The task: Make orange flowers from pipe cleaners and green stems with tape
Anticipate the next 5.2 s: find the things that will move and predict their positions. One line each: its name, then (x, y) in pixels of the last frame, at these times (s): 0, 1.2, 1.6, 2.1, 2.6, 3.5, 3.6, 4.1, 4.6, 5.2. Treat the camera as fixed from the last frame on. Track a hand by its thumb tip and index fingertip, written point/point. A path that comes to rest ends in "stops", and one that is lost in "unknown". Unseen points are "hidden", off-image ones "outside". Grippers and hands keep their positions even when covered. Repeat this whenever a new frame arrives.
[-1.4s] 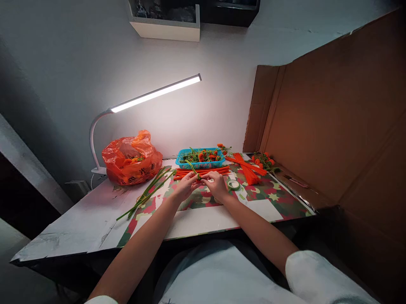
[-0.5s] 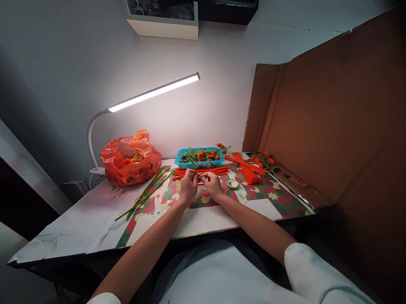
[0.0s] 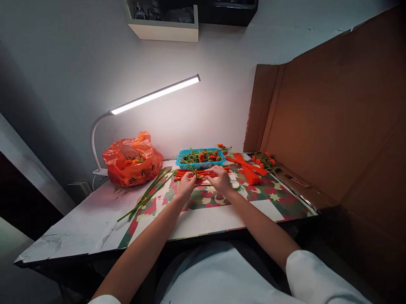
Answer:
green pipe cleaner: (195, 172) (197, 174) (198, 172) (197, 169) (200, 172) (208, 173) (210, 172) (208, 168) (210, 168) (207, 171)
right hand: (205, 175)/(204, 173) (204, 178)/(203, 177) (204, 179)/(201, 180) (201, 176)/(202, 181) (206, 173)/(207, 177) (204, 175)/(204, 179) stops

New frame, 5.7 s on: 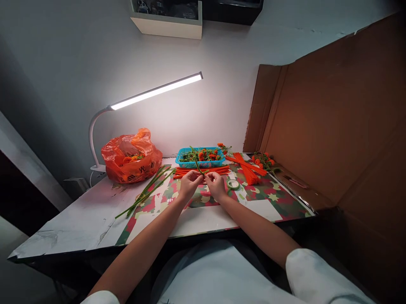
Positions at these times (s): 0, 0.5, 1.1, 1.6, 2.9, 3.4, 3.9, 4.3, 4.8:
green pipe cleaner: (199, 168) (202, 172) (196, 172) (197, 173) (201, 175) (202, 173) (206, 177) (203, 171) (206, 172)

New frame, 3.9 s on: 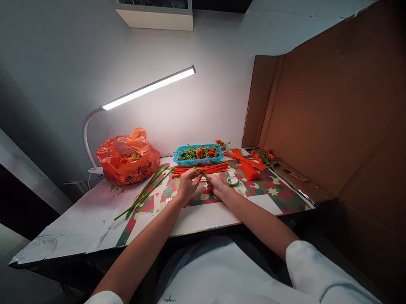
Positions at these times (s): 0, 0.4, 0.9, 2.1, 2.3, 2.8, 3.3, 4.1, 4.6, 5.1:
left hand: (204, 175)/(200, 179) (203, 175)/(198, 178) (204, 173)/(199, 176) (202, 172)/(198, 176) (199, 169)/(195, 174) (205, 172)/(202, 170) (204, 176)/(202, 174) stops
right hand: (202, 174)/(209, 178) (203, 171)/(202, 170) (203, 171)/(205, 173) (203, 174)/(203, 176) (202, 174)/(201, 175) (205, 167)/(206, 169) (204, 169)/(206, 171) (205, 171)/(208, 171) (204, 174)/(206, 173) (203, 174)/(200, 174)

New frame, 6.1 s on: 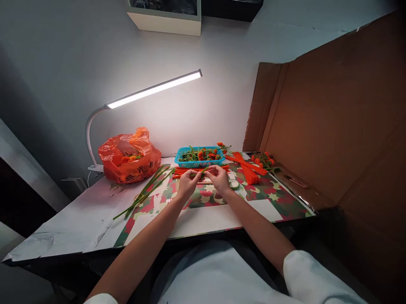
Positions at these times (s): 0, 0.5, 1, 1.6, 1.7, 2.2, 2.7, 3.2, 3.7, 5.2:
left hand: (203, 172)/(199, 175) (203, 174)/(201, 177) (202, 172)/(198, 174) (201, 175)/(199, 177) (201, 175)/(198, 178) (204, 178)/(200, 177) (204, 175)/(200, 174) (205, 181)/(204, 180) (200, 176)/(200, 172) (204, 178)/(205, 179)
right hand: (205, 170)/(206, 170) (204, 175)/(204, 177) (206, 170)/(204, 171) (203, 175)/(203, 177) (203, 175)/(203, 177) (202, 171)/(202, 178) (203, 173)/(202, 175) (204, 172)/(202, 169) (205, 173)/(207, 176) (202, 180)/(207, 184)

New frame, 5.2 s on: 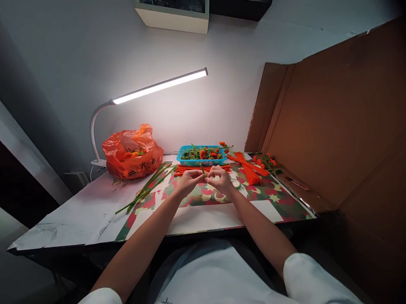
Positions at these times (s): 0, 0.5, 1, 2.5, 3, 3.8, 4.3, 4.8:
left hand: (206, 176)/(206, 178) (206, 176)/(208, 179) (204, 171)/(205, 171) (202, 172)/(206, 171) (202, 171)/(200, 164) (203, 174)/(202, 176) (205, 175)/(202, 177) (204, 182)/(206, 182)
right hand: (204, 178)/(208, 183) (206, 180)/(209, 183) (205, 173)/(207, 175) (203, 172)/(207, 176) (212, 166)/(209, 168) (205, 176)/(204, 177) (205, 176)/(206, 179) (205, 180)/(209, 185)

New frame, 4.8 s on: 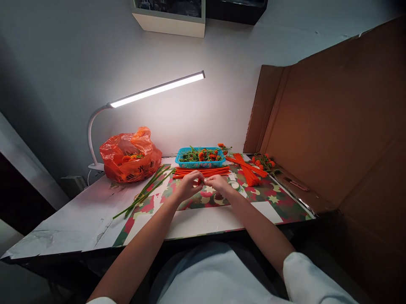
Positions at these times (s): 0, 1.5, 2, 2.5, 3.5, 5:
left hand: (203, 185)/(205, 184) (203, 183)/(204, 180) (200, 179)/(202, 172) stops
right hand: (204, 182)/(209, 187) (205, 178)/(212, 182) (203, 178)/(202, 174) (202, 178)/(202, 175) (203, 176)/(205, 181) (206, 174)/(205, 176)

